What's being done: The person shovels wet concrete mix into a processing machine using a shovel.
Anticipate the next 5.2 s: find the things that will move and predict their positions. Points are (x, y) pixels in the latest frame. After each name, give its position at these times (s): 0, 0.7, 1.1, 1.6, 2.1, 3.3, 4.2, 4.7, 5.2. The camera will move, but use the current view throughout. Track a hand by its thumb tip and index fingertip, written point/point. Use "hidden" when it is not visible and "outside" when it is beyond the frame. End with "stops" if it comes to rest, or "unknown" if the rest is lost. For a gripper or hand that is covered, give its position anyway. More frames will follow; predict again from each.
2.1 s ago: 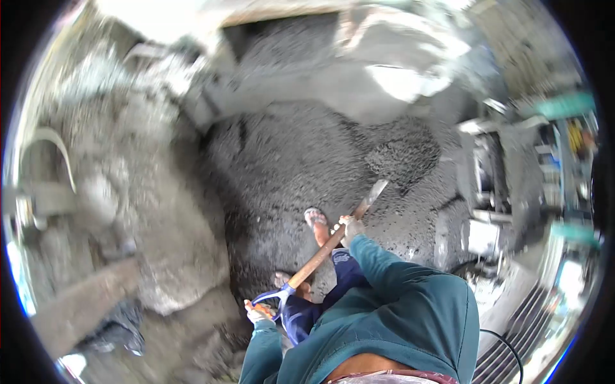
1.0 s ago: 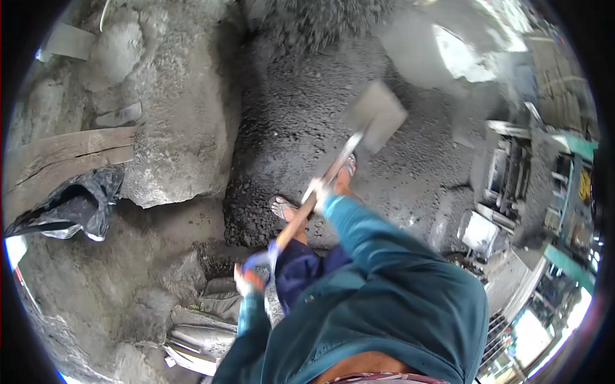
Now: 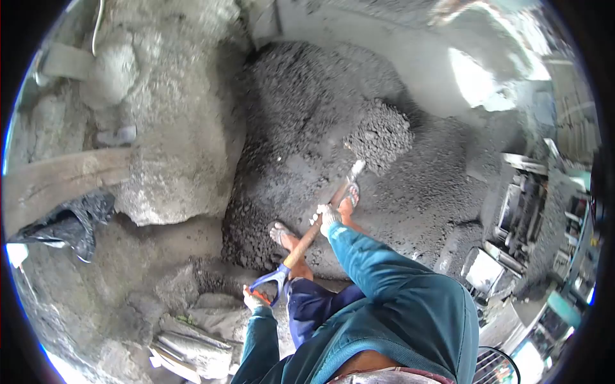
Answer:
shovel with wooden shaft and blue handle: (327, 211) hidden (545, 295) (334, 241) (322, 212) hidden (398, 267) (333, 260) (259, 343)
right hand: (322, 204)/(322, 206) (590, 241)/(588, 244) (555, 277)/(553, 271) (320, 238)/(321, 240) (314, 206)/(314, 210) unknown

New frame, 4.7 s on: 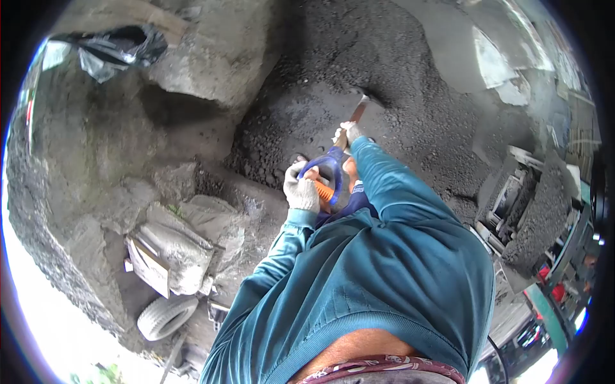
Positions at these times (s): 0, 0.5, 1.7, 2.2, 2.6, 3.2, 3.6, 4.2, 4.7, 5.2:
shovel with wooden shaft and blue handle: (344, 137) (253, 201) (352, 189) (308, 177) (330, 199) (169, 241) (210, 221) (418, 223) (466, 262) (526, 255)
left hand: (312, 170)/(306, 166) (214, 259)/(212, 248) (356, 185)/(359, 187) (313, 171)/(314, 171) (335, 190)/(338, 193) (151, 224)/(164, 227) (180, 195)/(186, 198) (442, 248)/(446, 241) (485, 294)/(483, 293) (533, 257)/(534, 253)
right hand: (340, 123)/(340, 126) (253, 183)/(257, 183) (421, 227)/(422, 224) (375, 200)/(377, 199) (422, 205)/(421, 210) (327, 229)/(334, 237) (372, 212)/(372, 204) (413, 301)/(409, 296) (351, 308)/(352, 306) (460, 297)/(457, 296)

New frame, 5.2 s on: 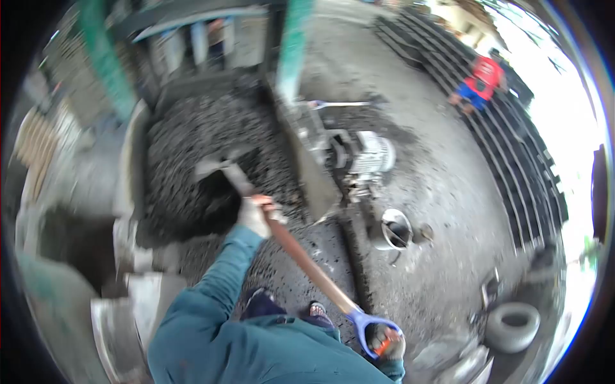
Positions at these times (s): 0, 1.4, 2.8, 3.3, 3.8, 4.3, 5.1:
shovel with wooden shaft and blue handle: (281, 235) (329, 328) outside (255, 266) (293, 284) (324, 353) outside
left hand: (268, 198)/(263, 203) (346, 331)/(340, 333) (297, 359)/(350, 354) (192, 186)/(222, 188) (311, 304)/(312, 302) (288, 349)/(292, 352) outside
right hand: (389, 329)/(390, 336) outside unknown

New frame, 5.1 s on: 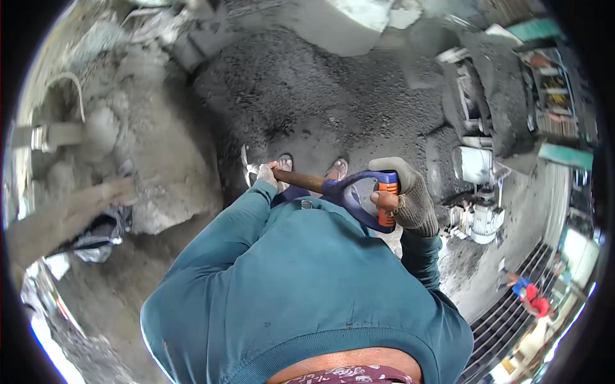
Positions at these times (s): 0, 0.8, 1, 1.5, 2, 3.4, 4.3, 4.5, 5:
shovel with wooden shaft and blue handle: (293, 179) (279, 155) (286, 139) (283, 134) (317, 142) (350, 159) (280, 220) (262, 268) (250, 229)
left hand: (278, 158)/(279, 162) (275, 146)/(276, 148) (278, 136)/(279, 138) (281, 131)/(284, 134) (323, 138)/(325, 140) (359, 156)/(359, 155) (261, 284)/(263, 284) (259, 328)/(261, 327) (264, 283)/(263, 283)
right hand: (385, 197)/(383, 167) (337, 139)/(334, 127) (338, 117)/(335, 106) (334, 113)/(333, 105) (387, 155)/(386, 146) (417, 167)/(397, 173) (285, 218)/(284, 206) (258, 262)/(265, 256) (246, 214)/(251, 204)

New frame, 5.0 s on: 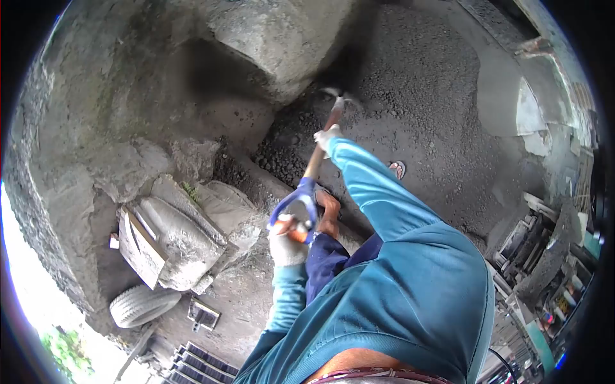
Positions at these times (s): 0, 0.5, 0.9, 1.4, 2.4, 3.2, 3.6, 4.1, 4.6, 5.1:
shovel with wooden shaft and blue handle: (320, 151) (332, 225) (457, 168) (427, 94) (403, 110) (593, 210) (482, 105) (346, 97) (405, 104) (547, 148)
left hand: (289, 219)/(287, 219) (324, 343)/(304, 324) (421, 240)/(402, 208) (284, 122)/(305, 141) (299, 138)/(306, 150) (583, 188)/(581, 170) (373, 82)/(383, 95) (303, 117)/(307, 122) (310, 133)/(318, 141) (486, 60)/(481, 77)
right hand: (318, 134)/(329, 132) (314, 199)/(317, 194) (446, 136)/(448, 139) (442, 79)/(443, 82) (401, 101)/(402, 103) (588, 221)/(587, 217) (487, 96)/(485, 98) (329, 102)/(330, 105) (396, 99)/(397, 100) (553, 147)/(551, 149)

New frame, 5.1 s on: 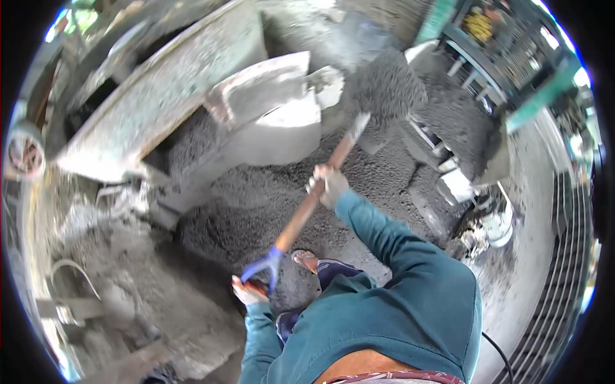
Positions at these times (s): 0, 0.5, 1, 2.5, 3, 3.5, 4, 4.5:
shovel with wooden shaft and blue handle: (319, 187) (421, 151) (341, 255) (341, 276) (404, 149) (414, 137) (343, 147) (319, 262)
left hand: (230, 277)/(246, 278) (369, 251)/(364, 239) (259, 325)/(270, 327) (294, 364)/(305, 370) (298, 274)/(307, 278) (379, 259)/(371, 254) (311, 262)/(311, 264) (304, 238)/(304, 243)
right hand: (319, 170)/(322, 173) (427, 126)/(425, 126) (340, 238)/(341, 240) (333, 283)/(337, 283) (395, 125)/(394, 130) (403, 141)/(404, 138) (348, 174)/(350, 168) (402, 290)/(406, 279)

